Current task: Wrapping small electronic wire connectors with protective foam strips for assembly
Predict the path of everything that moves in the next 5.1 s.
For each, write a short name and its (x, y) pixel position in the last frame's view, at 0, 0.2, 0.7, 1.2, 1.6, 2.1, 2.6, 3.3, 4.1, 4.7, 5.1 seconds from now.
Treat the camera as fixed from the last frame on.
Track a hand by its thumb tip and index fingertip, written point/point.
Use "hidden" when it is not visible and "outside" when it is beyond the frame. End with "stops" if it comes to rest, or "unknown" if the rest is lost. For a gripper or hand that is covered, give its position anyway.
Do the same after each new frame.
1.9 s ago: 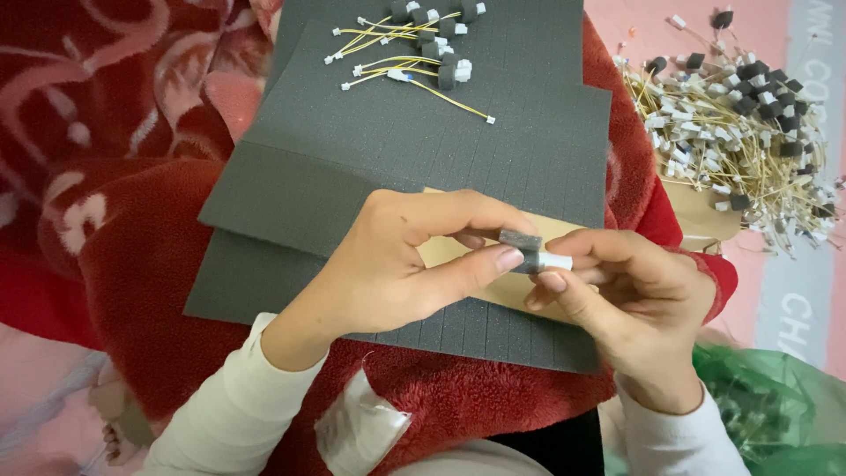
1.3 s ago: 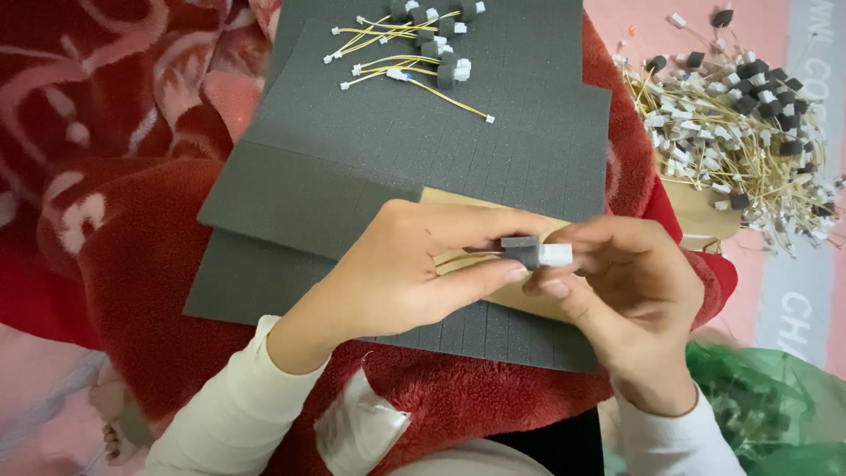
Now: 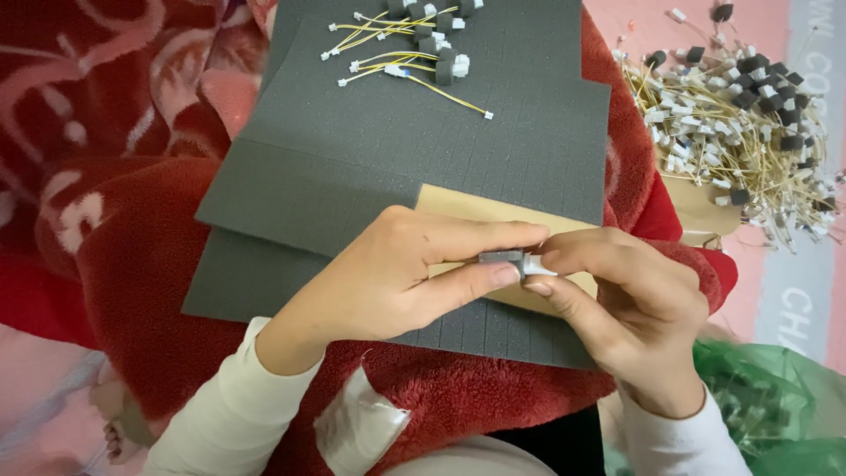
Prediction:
yellow wire connector with foam wrap: (505, 263) (509, 262) (507, 263) (515, 259) (518, 265) (519, 275) (525, 248) (471, 78) (484, 53) stops
bunch of yellow wire connectors: hidden hidden hidden hidden hidden hidden hidden hidden hidden (810, 138) (700, 133)
left hand: (505, 279)/(536, 242) (504, 283)/(535, 242) (495, 290)/(528, 242) (503, 296)/(528, 231) (511, 291)/(528, 247) (500, 299)/(503, 265) (504, 260)/(524, 234) (458, 122)/(480, 81) (455, 116)/(481, 79) (449, 128)/(476, 82) (427, 154)/(452, 104)
right hand: (538, 283)/(549, 266) (538, 286)/(547, 266) (533, 293)/(544, 260) (545, 277)/(551, 248) (546, 280)/(560, 255) (536, 298)/(537, 263) (540, 262)/(541, 243) (720, 174)/(737, 147) (673, 161)/(698, 131) (814, 126)/(814, 148) (737, 158)/(753, 174)

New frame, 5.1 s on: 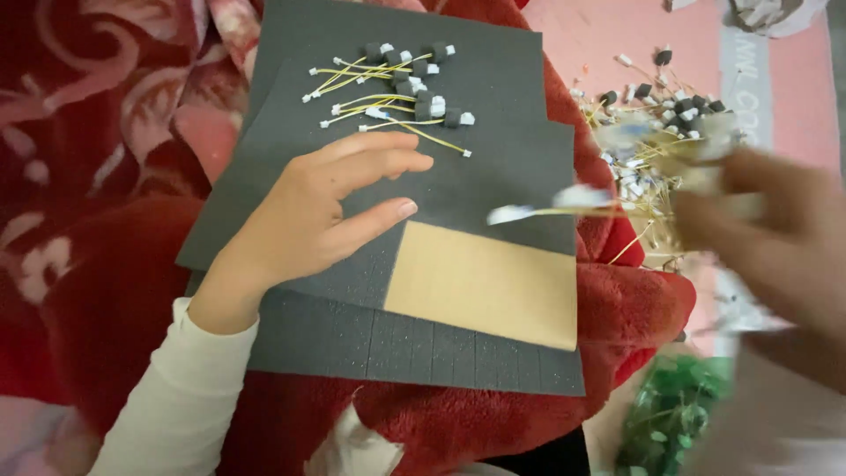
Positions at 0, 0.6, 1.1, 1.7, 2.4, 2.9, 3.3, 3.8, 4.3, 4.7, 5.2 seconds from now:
bunch of yellow wire connectors: (648, 185) (485, 218) (515, 184) stops
yellow wire with white connectors: hidden (419, 225) (425, 255) (447, 234) (503, 232) (468, 222) (475, 217) (486, 202) (512, 227) (506, 223) (466, 240)
dark gray foam strip: hidden hidden hidden (432, 249) (432, 249) (432, 249) (428, 243) (390, 224) (452, 246) (454, 275) (460, 255)
left hand: (404, 212)/(425, 168) (414, 236)/(407, 221) (453, 295)/(449, 270) (379, 303)/(375, 261) (436, 297)/(429, 285) (419, 261)/(412, 269) (444, 288)/(432, 291) (363, 249)/(359, 258) (456, 295)/(451, 264) (440, 288)/(444, 280) (460, 261)/(459, 265)
right hand: (681, 208)/(695, 221) (508, 220)/(499, 182) (460, 255)/(441, 262) (453, 236)/(451, 217) (518, 235)/(512, 222) (479, 230)/(478, 216) (478, 233)/(476, 205) (496, 213)/(496, 185) (522, 254)/(522, 217) (532, 243)/(522, 198) (505, 257)/(502, 221)

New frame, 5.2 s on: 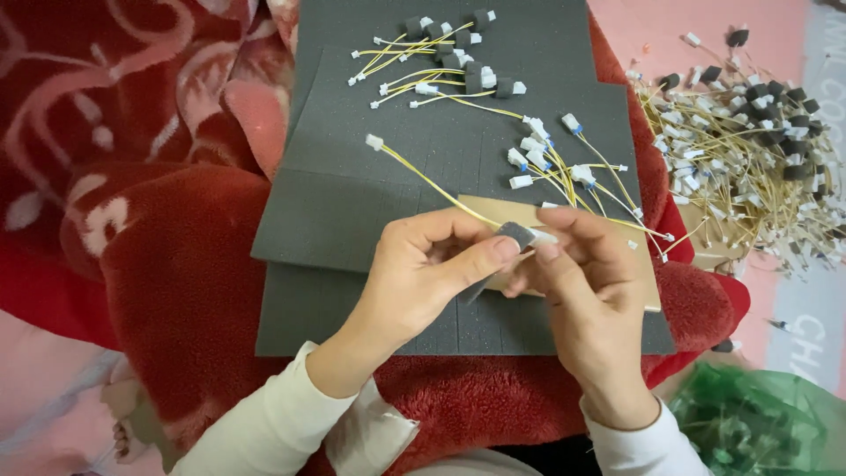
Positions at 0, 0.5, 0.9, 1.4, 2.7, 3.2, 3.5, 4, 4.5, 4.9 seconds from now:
yellow wire with white connectors: (509, 233) (505, 231) (503, 236) (512, 245) (515, 276) (511, 275) (512, 274) (513, 276) (512, 281) (519, 282)
dark gray foam strip: (502, 249) (503, 240) (507, 237) (520, 247) (519, 263) (520, 264) (518, 272) (519, 274) (514, 277) (522, 283)
left hand: (503, 254)/(501, 259) (502, 247)/(499, 256) (506, 251)/(496, 262) (509, 279)/(509, 243) (521, 329)/(528, 270) (509, 300)/(524, 251) (513, 308)/(531, 257) (511, 311)/(526, 259) (506, 309)/(524, 261) (512, 313)/(529, 265)
right hand: (549, 252)/(548, 213) (525, 265)/(538, 245) (523, 271)/(537, 262) (548, 270)/(558, 254) (543, 287)/(551, 266) (538, 300)/(546, 275) (544, 299)/(558, 269) (546, 302)/(556, 272) (534, 309)/(548, 285) (542, 305)/(557, 281)

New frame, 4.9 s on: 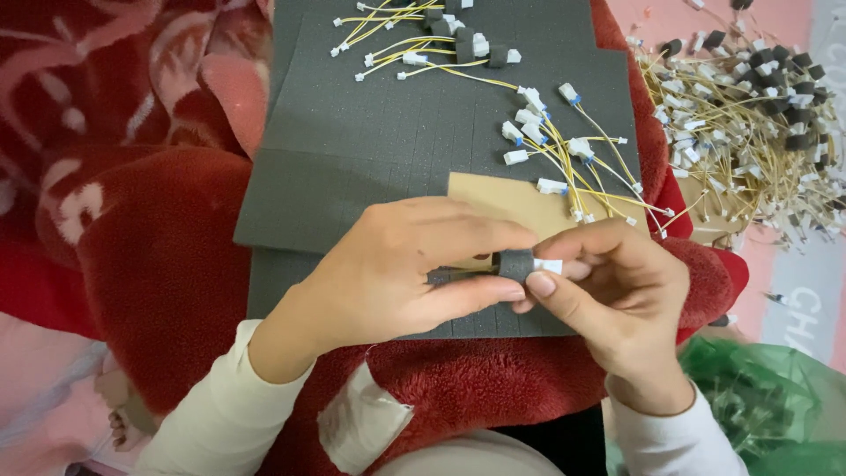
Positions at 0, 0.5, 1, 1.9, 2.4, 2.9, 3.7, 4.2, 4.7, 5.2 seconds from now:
yellow wire with white connectors: (513, 264) (496, 157) (484, 62) stops
dark gray foam strip: (516, 264) (499, 152) (486, 62) stops
yellow wire with white connectors: hidden hidden (543, 138) (523, 162) (536, 159) (550, 149) (530, 172) (510, 203) stops
dark gray foam strip: hidden hidden (434, 233) (432, 209) (416, 213) (468, 230) (498, 213) (514, 209) stops
left hand: (506, 296)/(523, 245) (491, 166)/(490, 167) (471, 153)/(461, 156) (416, 250)/(433, 235) (384, 210)/(380, 223) (421, 225)/(432, 185) (490, 235)/(485, 225) (506, 229)/(497, 229) stops
right hand: (538, 286)/(553, 262) (533, 213)/(526, 166) (535, 158)/(537, 138) (537, 161)/(535, 148) (551, 160)/(550, 150) (573, 177)/(575, 144) (550, 209)/(554, 186) (542, 233)/(556, 216) stops

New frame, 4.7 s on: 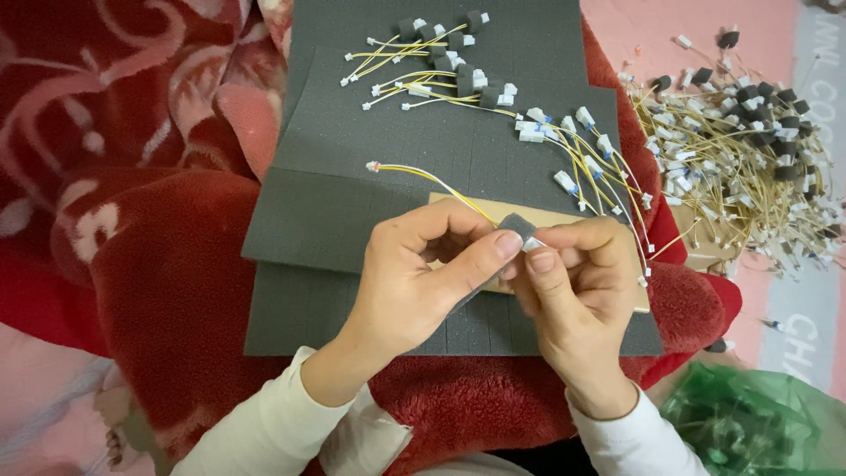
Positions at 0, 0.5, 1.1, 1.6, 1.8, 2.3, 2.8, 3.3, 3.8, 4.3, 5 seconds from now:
yellow wire with white connectors: (509, 227) (507, 226) (482, 236) (514, 241) (503, 242) (512, 267) (514, 262) (510, 267) (512, 274) (510, 285) (503, 285)
dark gray foam strip: (513, 231) (511, 230) (517, 238) (521, 244) (528, 195) (523, 215) (519, 266) (513, 263) (514, 272) (511, 283) (501, 283)
left hand: (508, 250)/(500, 256) (505, 250)/(499, 252) (501, 251)/(489, 250) (506, 279)/(492, 185) (454, 269)/(469, 218) (505, 249)/(487, 253) (511, 321)/(522, 249) (499, 299)/(523, 249) (502, 309)/(522, 260) (494, 321)/(523, 267) (494, 268)/(509, 261)
right hand: (542, 256)/(552, 242) (541, 252)/(551, 238) (499, 281)/(496, 260) (549, 262)/(564, 244) (525, 271)/(540, 257) (531, 283)/(544, 259) (542, 270)/(554, 254) (543, 283)/(553, 261) (542, 291)/(550, 264) (541, 303)/(552, 273) (521, 307)/(534, 282)

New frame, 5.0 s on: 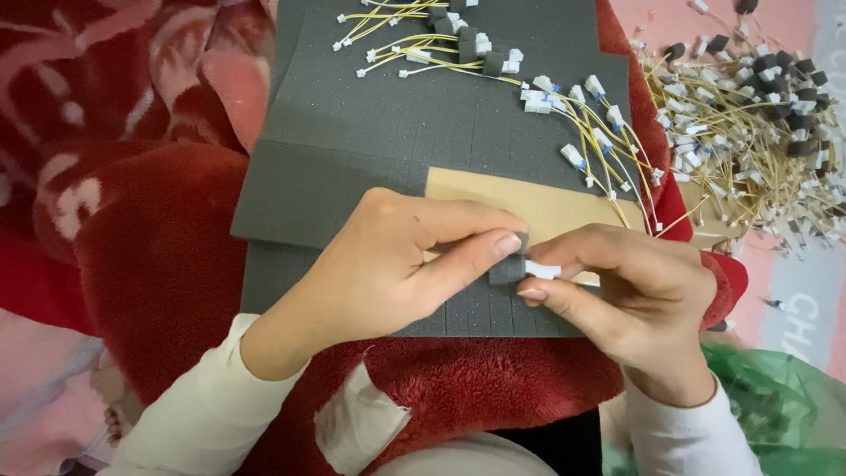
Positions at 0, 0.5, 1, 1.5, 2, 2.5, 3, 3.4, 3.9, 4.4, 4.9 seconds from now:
yellow wire with white connectors: (509, 266) (518, 258) (517, 260) (506, 84) stops
dark gray foam strip: (508, 263) (521, 259) (515, 185) (510, 128) (506, 83) stops
yellow wire with white connectors: (545, 108) (545, 108) (545, 108) (545, 108) (549, 101) (526, 146) (487, 180) (476, 169) (485, 139) (516, 97) (518, 131)
dark gray foam strip: hidden hidden hidden hidden hidden (422, 198) (422, 198) (418, 206) (401, 210) (447, 211) (488, 239)
left hand: (500, 247)/(516, 240) (514, 293)/(532, 235) (506, 283)/(506, 275) (492, 94)/(492, 88) (439, 190)/(427, 196) (408, 265)/(420, 233) (413, 265)/(422, 227) (406, 251)/(417, 222) (380, 206)/(373, 214) (412, 229)/(422, 169) (472, 261)/(466, 244)
right hand: (527, 288)/(541, 263) (543, 273)/(566, 247) (528, 268)/(521, 258) (560, 136)/(555, 120) (544, 122)/(544, 99) (513, 135)/(497, 87) (494, 170)/(488, 131) (499, 170)/(500, 152) (514, 153)/(516, 152) (560, 163)/(540, 124) (561, 177)/(535, 147)

